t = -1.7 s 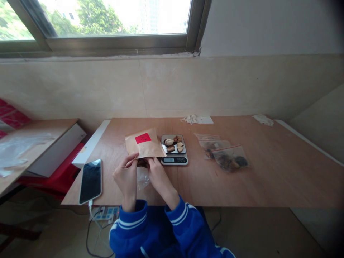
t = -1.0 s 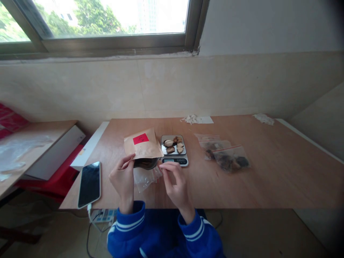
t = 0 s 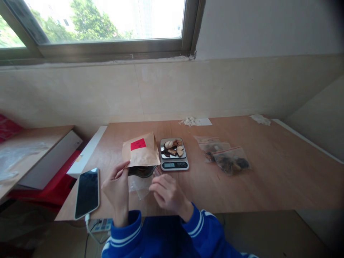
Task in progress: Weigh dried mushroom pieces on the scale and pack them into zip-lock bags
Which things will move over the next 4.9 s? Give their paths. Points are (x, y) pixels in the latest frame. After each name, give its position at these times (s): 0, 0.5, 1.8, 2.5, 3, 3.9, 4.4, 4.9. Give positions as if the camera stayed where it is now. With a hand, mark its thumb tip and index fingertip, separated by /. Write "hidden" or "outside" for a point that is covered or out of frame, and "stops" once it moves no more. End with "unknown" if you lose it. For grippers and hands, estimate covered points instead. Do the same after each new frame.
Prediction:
brown paper pouch with red label: (141, 152) (142, 152) hidden (136, 129) stops
clear zip-lock bag with red seal: hidden hidden (150, 168) (151, 166) (167, 162) (155, 157) stops
pale dried mushroom slices: (180, 150) (180, 150) (180, 150) (180, 150) (180, 150) (179, 152) (179, 149) (158, 161)
right hand: (155, 186)/(148, 188) (145, 177)/(137, 168) (159, 180)/(154, 171) (166, 183)/(161, 180) (178, 167)/(179, 171) (180, 156)/(178, 149) (182, 148)/(181, 142) (172, 148)/(169, 145)

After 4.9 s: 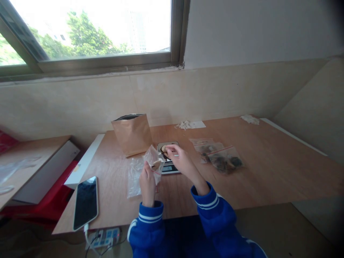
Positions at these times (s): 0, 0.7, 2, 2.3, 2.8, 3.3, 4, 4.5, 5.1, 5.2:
clear zip-lock bag with red seal: (154, 163) (150, 163) (154, 171) (153, 170) (156, 169) (152, 170) (155, 168) stops
pale dried mushroom slices: (165, 148) (163, 147) (153, 169) (153, 170) (155, 169) hidden hidden hidden hidden hidden
brown dried mushroom piece: hidden hidden (172, 147) (174, 148) (169, 145) (149, 166) stops
brown and tan mushroom pieces: hidden hidden (167, 155) (167, 155) (167, 155) (167, 155) (168, 149) (156, 164) (156, 167) (157, 167)
left hand: (147, 162)/(155, 171) (142, 165)/(147, 179) (144, 164)/(149, 178) (143, 164)/(147, 179) (148, 162)/(152, 177) (144, 164)/(147, 178) (147, 163)/(150, 177) stops
right hand: (168, 151)/(165, 148) (163, 148)/(161, 145) (175, 146)/(173, 141) (176, 147)/(175, 144) (173, 144)/(174, 140) (168, 143)/(164, 143) (172, 151)/(167, 152) (161, 147)/(157, 143) (173, 149)/(167, 146) (171, 147)/(165, 145)

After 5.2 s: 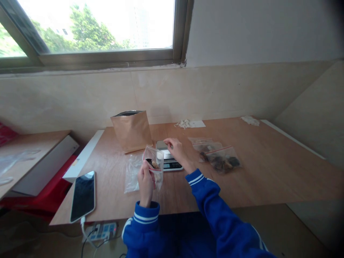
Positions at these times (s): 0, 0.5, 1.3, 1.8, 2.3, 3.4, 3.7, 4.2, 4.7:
clear zip-lock bag with red seal: (154, 166) (151, 165) (165, 172) (170, 179) (176, 181) (178, 182) (177, 180) stops
left hand: (147, 161)/(150, 173) (141, 162)/(149, 172) (149, 166)/(147, 162) (154, 166)/(154, 171) (161, 170)/(164, 170) (161, 170)/(162, 171) stops
right hand: (170, 145)/(164, 143) (164, 147)/(157, 144) (180, 165)/(172, 166) (188, 167)/(183, 165) (194, 170)/(191, 170) (196, 171)/(193, 172) (194, 168)/(192, 169) stops

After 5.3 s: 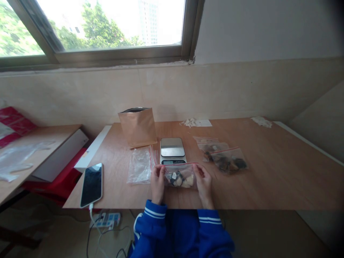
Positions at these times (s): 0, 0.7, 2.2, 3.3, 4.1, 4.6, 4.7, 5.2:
left hand: (164, 166)/(165, 168) (165, 167)/(165, 167) (163, 170)/(163, 170) (166, 172)/(166, 172) (169, 173)/(168, 174) (169, 173)/(169, 173) (170, 173)/(170, 173) (172, 174)/(171, 174)
right hand: (194, 166)/(193, 166) (189, 167)/(187, 166) (184, 169)/(183, 167) (182, 169)/(182, 168) (179, 170)/(178, 169) (180, 170)/(180, 170) (180, 170)/(178, 171) (177, 173)/(177, 174)

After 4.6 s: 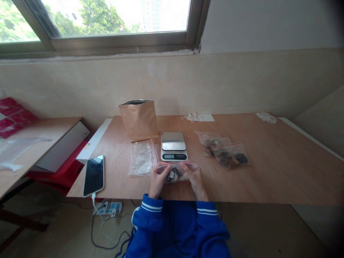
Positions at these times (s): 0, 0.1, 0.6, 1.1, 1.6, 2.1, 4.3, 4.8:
clear zip-lock bag with red seal: (175, 173) (175, 173) (175, 173) (173, 173) (174, 173) (174, 173) (217, 168) (230, 166)
left hand: (170, 166)/(170, 166) (171, 166)/(171, 166) (173, 167)/(172, 167) (171, 166)/(172, 165) (171, 166)/(172, 166) (171, 165)/(172, 165) (174, 170)/(178, 170) (167, 164)/(171, 163)
right hand: (181, 164)/(181, 163) (181, 164)/(179, 164) (178, 166)/(178, 168) (175, 166)/(174, 165) (174, 166)/(174, 166) (175, 164)/(175, 164) (237, 158)/(229, 161) (234, 163)/(243, 159)

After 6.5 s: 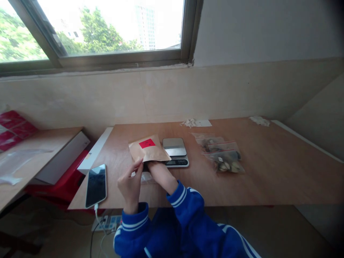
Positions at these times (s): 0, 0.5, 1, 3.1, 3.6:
right hand: (144, 162)/(139, 159) (140, 159)/(136, 155) (149, 164)/(141, 156) (135, 155)/(135, 157) (137, 159)/(138, 155)

